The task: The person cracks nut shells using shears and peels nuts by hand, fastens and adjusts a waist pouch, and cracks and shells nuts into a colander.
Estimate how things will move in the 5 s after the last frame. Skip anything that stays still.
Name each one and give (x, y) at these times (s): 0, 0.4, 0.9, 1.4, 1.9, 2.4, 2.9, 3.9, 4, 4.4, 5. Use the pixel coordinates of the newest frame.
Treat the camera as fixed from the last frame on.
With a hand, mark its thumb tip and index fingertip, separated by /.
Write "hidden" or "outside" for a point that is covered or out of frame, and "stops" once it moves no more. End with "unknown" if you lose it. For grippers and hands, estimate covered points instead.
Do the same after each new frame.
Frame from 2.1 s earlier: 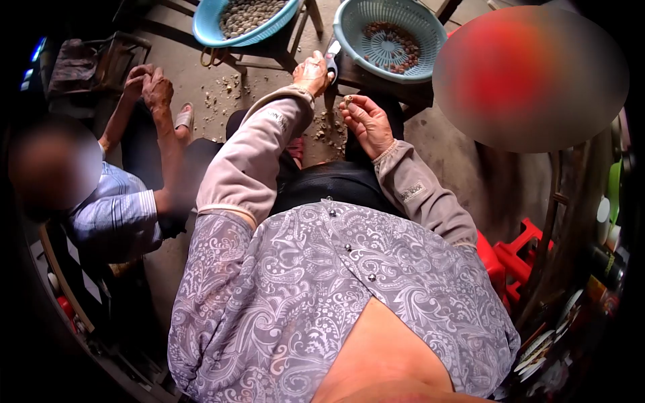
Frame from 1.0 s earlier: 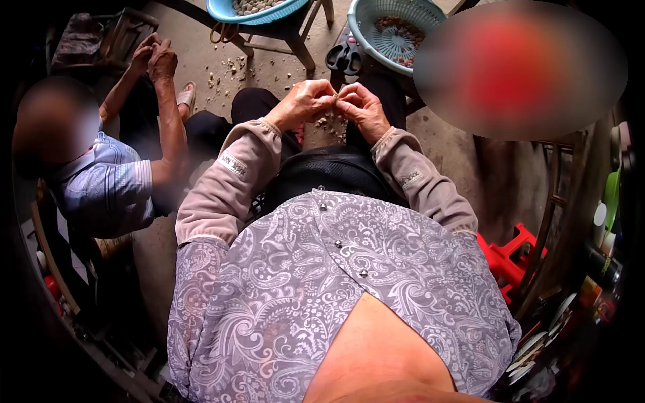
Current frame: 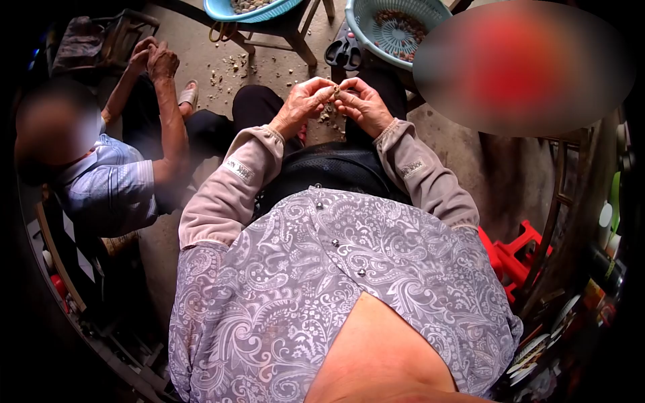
small brown nut: (336, 90) (337, 93) (336, 97) (328, 101) (339, 92) (341, 92) (330, 86) (335, 91) (333, 92) (336, 88) (335, 93)
right hand: (343, 92)/(341, 87) (339, 93)/(343, 92) (342, 92)/(341, 92) (330, 105)/(334, 98) (343, 87)/(343, 90) (340, 92)/(343, 97) (330, 82)/(326, 87) (334, 87)/(335, 92) (337, 86)/(336, 91) (339, 83)/(339, 88) (342, 83)/(342, 86)

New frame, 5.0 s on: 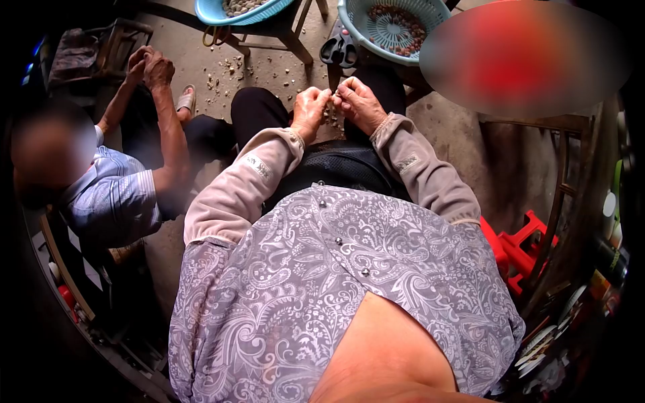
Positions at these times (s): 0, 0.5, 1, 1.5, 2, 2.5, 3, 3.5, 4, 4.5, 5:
black-handled shears: (340, 48) (340, 48) (340, 48) (340, 48) (340, 48) (340, 48) (340, 48) (340, 43) (300, 88) (319, 89) (315, 98)
small brown nut: hidden hidden hidden hidden hidden outside (338, 70) (347, 70) (327, 72) (337, 78) (327, 83)
left hand: (329, 90)/(326, 102) (313, 82)/(336, 93) (315, 49)/(327, 47) outside (250, 7)/(252, 2) outside (337, 60)/(341, 56) (343, 53)/(330, 30) (302, 108)/(294, 94) (311, 103)/(309, 82) (306, 116)/(304, 97)
right hand: (340, 86)/(340, 89) (319, 112)/(326, 104) (327, 118)/(328, 107) (332, 87)/(337, 104) (328, 86)/(326, 83) (335, 75)/(329, 77) (345, 73)/(337, 70) (358, 69)/(350, 64) (337, 68)/(331, 65) (339, 76)/(335, 75) (331, 83)/(330, 83)

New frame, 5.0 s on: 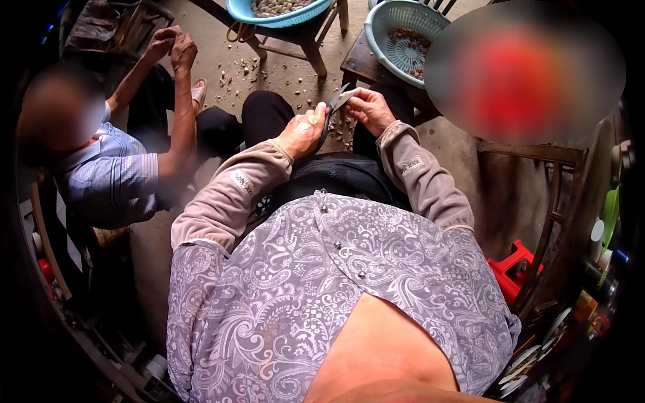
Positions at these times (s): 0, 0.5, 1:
black-handled shears: (331, 109) (313, 112) (333, 79)
left hand: (319, 125)/(321, 106) (318, 125)/(319, 116) (334, 90)/(323, 77)
right hand: (348, 97)/(347, 97) (343, 92)/(339, 91) (357, 90)/(354, 82)

